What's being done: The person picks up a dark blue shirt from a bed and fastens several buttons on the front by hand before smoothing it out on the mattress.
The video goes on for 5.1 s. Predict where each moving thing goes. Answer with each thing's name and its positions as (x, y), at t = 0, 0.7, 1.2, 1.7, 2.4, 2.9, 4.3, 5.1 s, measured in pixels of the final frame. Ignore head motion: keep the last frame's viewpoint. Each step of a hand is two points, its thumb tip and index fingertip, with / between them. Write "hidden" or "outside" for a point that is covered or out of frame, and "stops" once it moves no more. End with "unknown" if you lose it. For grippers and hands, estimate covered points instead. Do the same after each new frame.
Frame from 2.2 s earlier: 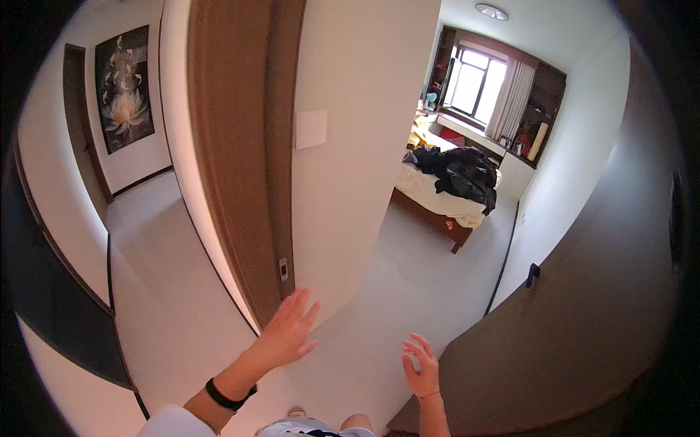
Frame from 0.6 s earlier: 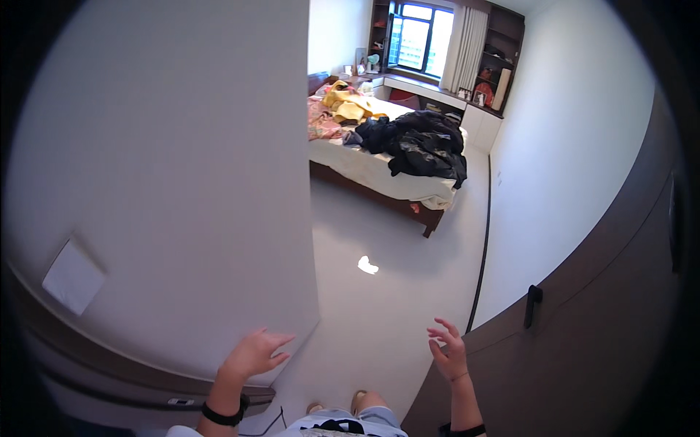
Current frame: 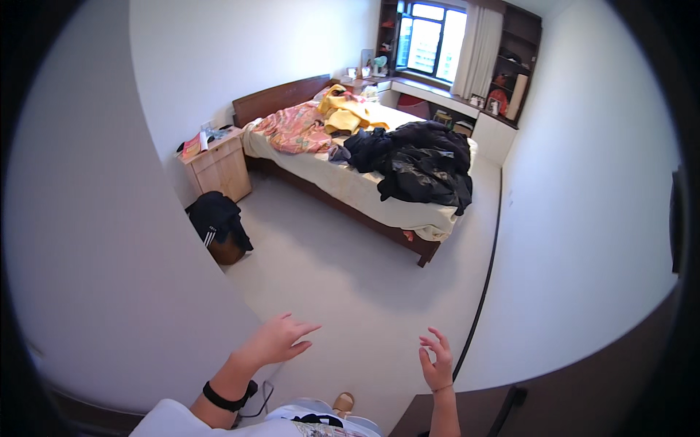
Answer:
left hand: (309, 347)/(318, 332) (359, 239)/(365, 230) (372, 195)/(377, 182) (401, 190)/(396, 181) (418, 168)/(421, 155) (412, 174)/(415, 168) (415, 186)/(418, 178) (480, 183)/(482, 173)
right hand: (424, 351)/(423, 340) (445, 250)/(443, 242) (449, 208)/(446, 201) (458, 187)/(455, 181) (477, 199)/(476, 195) (472, 196)/(471, 190) (483, 206)/(482, 201) (528, 210)/(527, 206)

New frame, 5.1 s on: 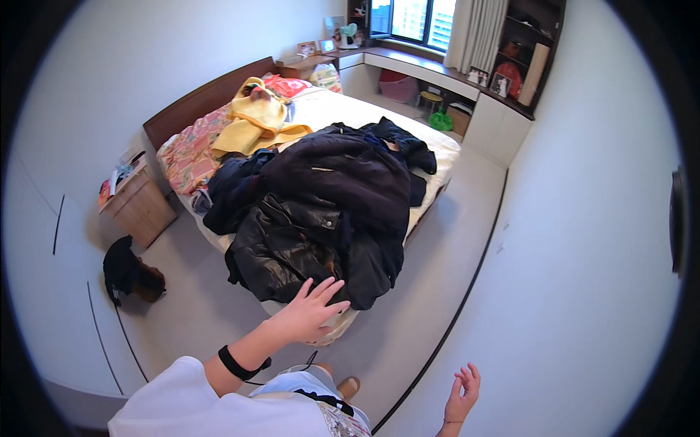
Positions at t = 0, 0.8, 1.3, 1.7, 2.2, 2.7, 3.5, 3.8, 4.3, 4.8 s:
left hand: (330, 332)/(349, 305) (391, 220)/(380, 196) (448, 177)/(436, 159) (456, 149)/(444, 134) (479, 115)/(474, 103) (477, 103)/(470, 93) unknown
right hand: (459, 380)/(462, 370) (508, 231)/(506, 225) (501, 156)/(498, 151) (501, 138)/(498, 134) (512, 126)/(510, 124) (502, 106)/(500, 105) (465, 87)/(462, 85) (450, 98)/(448, 97) (437, 127)/(435, 127) (448, 119)/(449, 121)

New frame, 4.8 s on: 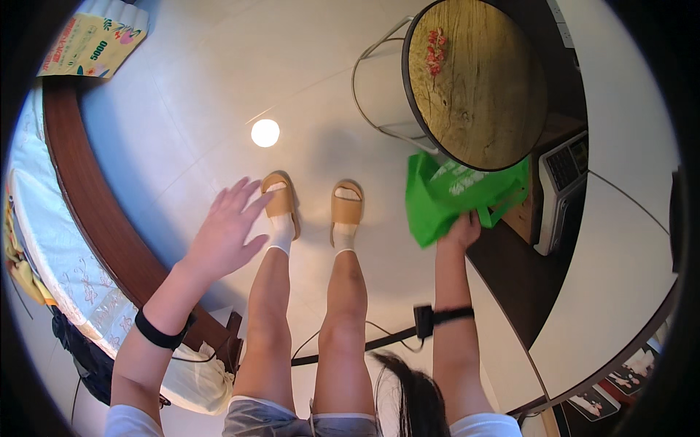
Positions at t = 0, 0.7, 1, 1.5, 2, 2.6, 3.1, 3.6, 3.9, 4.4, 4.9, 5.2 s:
green tote bag: (457, 194) (239, 162) (158, 27) outside (485, 62) (485, 62) (485, 62) (485, 62) hidden hidden hidden hidden
round wooden-top stool: (476, 83) (476, 83) (476, 83) (476, 83) (485, 118) (398, 33) (115, 241) outside outside outside outside outside
left hand: (258, 237)/(266, 193) (212, 188)/(232, 127) (163, 89)/(173, 24) (149, 69)/(157, 14) (131, 108)/(143, 48) (83, 278)/(73, 234) (126, 390)/(93, 362) outside/(217, 428) outside outside outside outside
right hand: (464, 196)/(465, 194) (209, 220)/(235, 158) (202, 51)/(217, 50) outside (489, 154)/(488, 184) (422, 87)/(421, 89) (217, 301)/(203, 265) outside outside outside outside outside/(187, 436)

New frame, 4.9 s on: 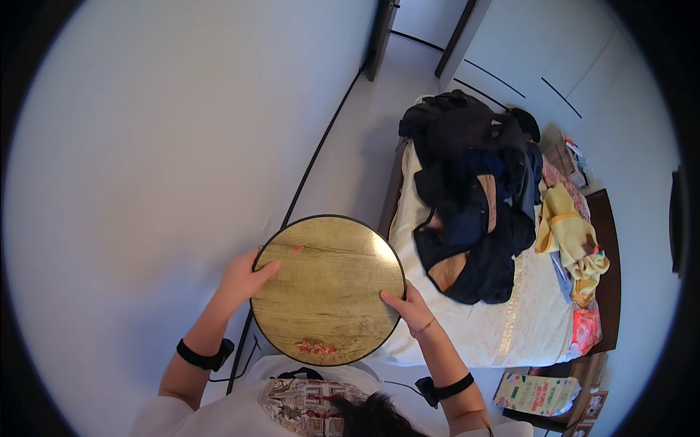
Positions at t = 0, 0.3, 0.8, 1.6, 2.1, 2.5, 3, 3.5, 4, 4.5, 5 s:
round wooden-top stool: (327, 290) (349, 180) (394, 77) (408, 33) (433, 35) (451, 44) (476, 63) (492, 98) (485, 124) (485, 129) (491, 129)
left hand: (277, 264)/(272, 263) (311, 171)/(299, 173) (373, 75)/(360, 80) (398, 31)/(391, 36) (425, 38)/(421, 38) (445, 47)/(444, 49) (476, 69)/(478, 73) (487, 102)/(490, 107) (482, 124)/(483, 131) (480, 127)/(481, 134) (488, 123)/(490, 132)
right hand: (381, 293)/(383, 280) (393, 202)/(396, 201) (422, 110)/(424, 117) (427, 60)/(429, 66) (442, 58)/(446, 65) (453, 64)/(456, 72) (464, 78)/(465, 88) (475, 104)/(473, 115) (465, 128)/(460, 137) (465, 134)/(463, 143) (468, 116)/(467, 118)

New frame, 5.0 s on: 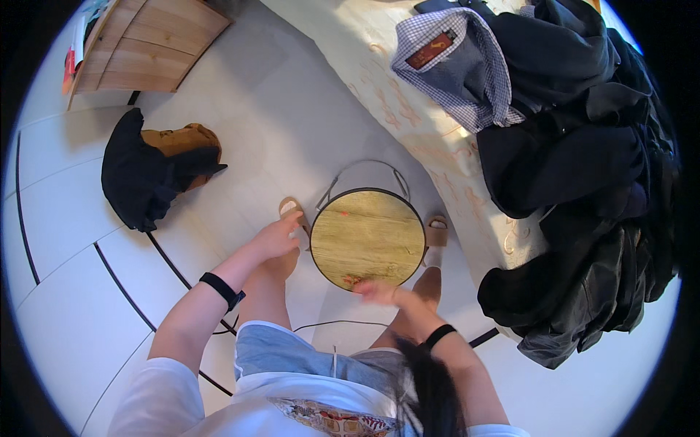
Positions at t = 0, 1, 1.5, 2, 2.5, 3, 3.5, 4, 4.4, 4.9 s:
round wooden-top stool: (367, 240) (367, 240) (367, 240) (367, 240) (367, 240) (327, 233) (314, 193) (327, 145) (327, 104) (327, 104)
left hand: (296, 242)/(298, 212) (341, 178)/(367, 121) (466, 79)/(510, 67) (434, 93)/(491, 89) (414, 99)/(483, 88) (390, 113)/(450, 100) (400, 113)/(468, 102) (408, 109)/(484, 92) (416, 109)/(498, 85) (404, 7)/outside
right hand: (361, 290)/(353, 281) (571, 263)/(592, 237) (548, 240)/(570, 209) (540, 236)/(557, 218) (535, 239)/(558, 222) (351, 226)/(361, 197) (323, 190)/(325, 187) (332, 172)/(332, 170) (334, 142)/(330, 128) (475, 62)/(499, 33)

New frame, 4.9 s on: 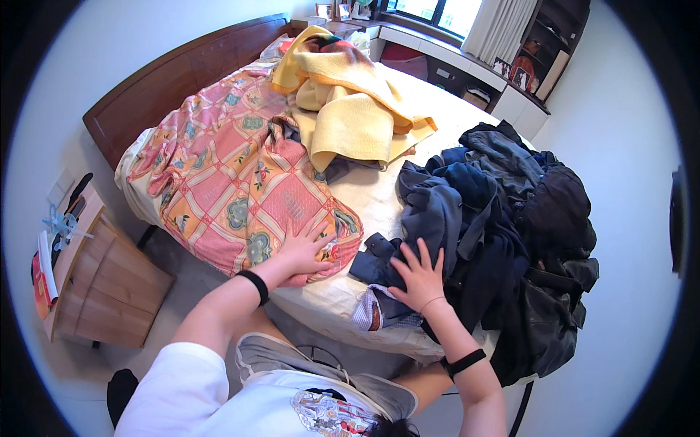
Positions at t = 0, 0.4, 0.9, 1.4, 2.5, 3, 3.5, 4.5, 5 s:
pink patterned quilt: (241, 180) (241, 180) (241, 180) (241, 180) (213, 170) (210, 164) (217, 152) (223, 140) (223, 140)
yellow blanket: (348, 104) (348, 104) (348, 104) (348, 104) (348, 104) (348, 104) (348, 104) (346, 105) (287, 106)
dark blue button shirt: (429, 219) (429, 219) (429, 219) (429, 219) (428, 223) (428, 227) (435, 234) (429, 234) (425, 232)
left hand: (332, 267)/(335, 234) (328, 270)/(330, 236) (329, 274)/(331, 239) (325, 287)/(327, 247) (205, 133)/(208, 133) (302, 236)/(315, 215) (213, 159)/(213, 153) (341, 161)/(352, 159) (235, 130)/(234, 129)
right hand: (395, 287)/(399, 259) (427, 346)/(428, 331) (434, 410)/(445, 399) (448, 403)/(458, 392) (356, 269)/(365, 249) (354, 268)/(361, 246) (356, 269)/(363, 247) (351, 273)/(360, 254) (349, 269)/(358, 252)

